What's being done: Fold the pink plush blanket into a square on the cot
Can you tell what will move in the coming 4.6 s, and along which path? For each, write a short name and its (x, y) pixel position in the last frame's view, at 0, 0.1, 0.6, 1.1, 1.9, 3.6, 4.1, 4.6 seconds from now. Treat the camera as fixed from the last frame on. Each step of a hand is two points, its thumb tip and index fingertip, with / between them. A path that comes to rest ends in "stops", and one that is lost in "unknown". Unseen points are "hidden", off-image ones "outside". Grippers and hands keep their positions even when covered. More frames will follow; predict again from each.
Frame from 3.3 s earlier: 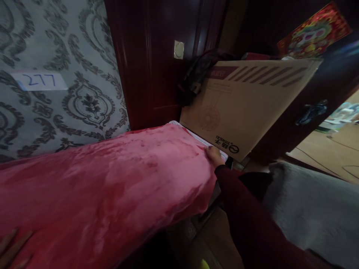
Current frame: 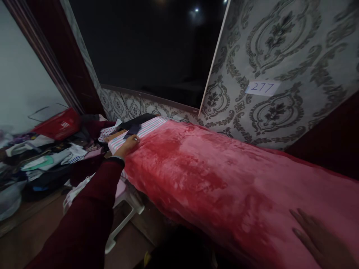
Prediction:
pink plush blanket: (236, 183) (236, 183) (233, 185) (240, 191) (245, 200) (319, 190) outside (354, 180)
left hand: (140, 142)/(140, 140) (142, 142)/(142, 141) (142, 137)/(142, 136) (140, 131)/(142, 130) (135, 116)/(141, 117) (205, 82)/(192, 89) (297, 23)/(280, 23) unknown

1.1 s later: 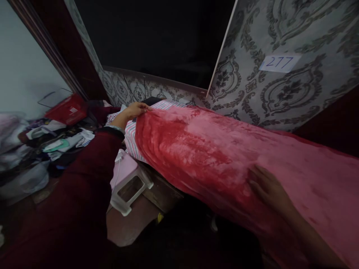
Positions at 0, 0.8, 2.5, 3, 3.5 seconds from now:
pink plush blanket: (241, 164) (246, 170) (316, 159) outside (352, 154)
left hand: (148, 112)/(149, 111) (144, 95)/(148, 96) (221, 46)/(207, 55) outside unknown
right hand: (251, 180)/(245, 169) (190, 149)/(196, 139) unknown

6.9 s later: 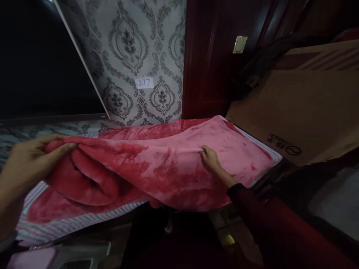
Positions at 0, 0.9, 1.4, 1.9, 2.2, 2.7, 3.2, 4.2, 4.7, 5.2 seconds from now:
pink plush blanket: (160, 168) (146, 157) (143, 167) (143, 174) (146, 172) (143, 158) (151, 165) (164, 166) (149, 157) (146, 159)
right hand: (200, 151)/(198, 152) (199, 106)/(197, 110) (182, 137)/(186, 141) (188, 150)/(187, 151) (192, 163)/(191, 158) (220, 119)/(217, 121) (178, 124)/(176, 126) (220, 169)/(218, 171) (204, 95)/(209, 102) (175, 109)/(174, 101)

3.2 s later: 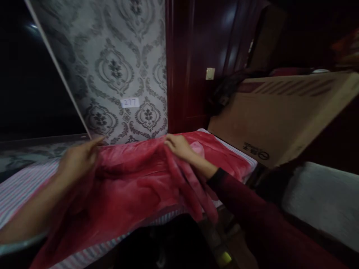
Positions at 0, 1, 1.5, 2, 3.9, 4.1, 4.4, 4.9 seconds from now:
pink plush blanket: (140, 187) (155, 186) (139, 178) (135, 181) (133, 181) (128, 181) (133, 185) (142, 186)
left hand: (99, 149)/(103, 139) (139, 159)/(140, 160) (99, 151)/(101, 150) unknown
right hand: (166, 142)/(164, 144) (209, 182)/(207, 185) (187, 115)/(192, 121) (163, 129)/(161, 121) (192, 167)/(189, 168) (192, 162)/(193, 164) (190, 167)/(188, 164) (198, 172)/(200, 175)

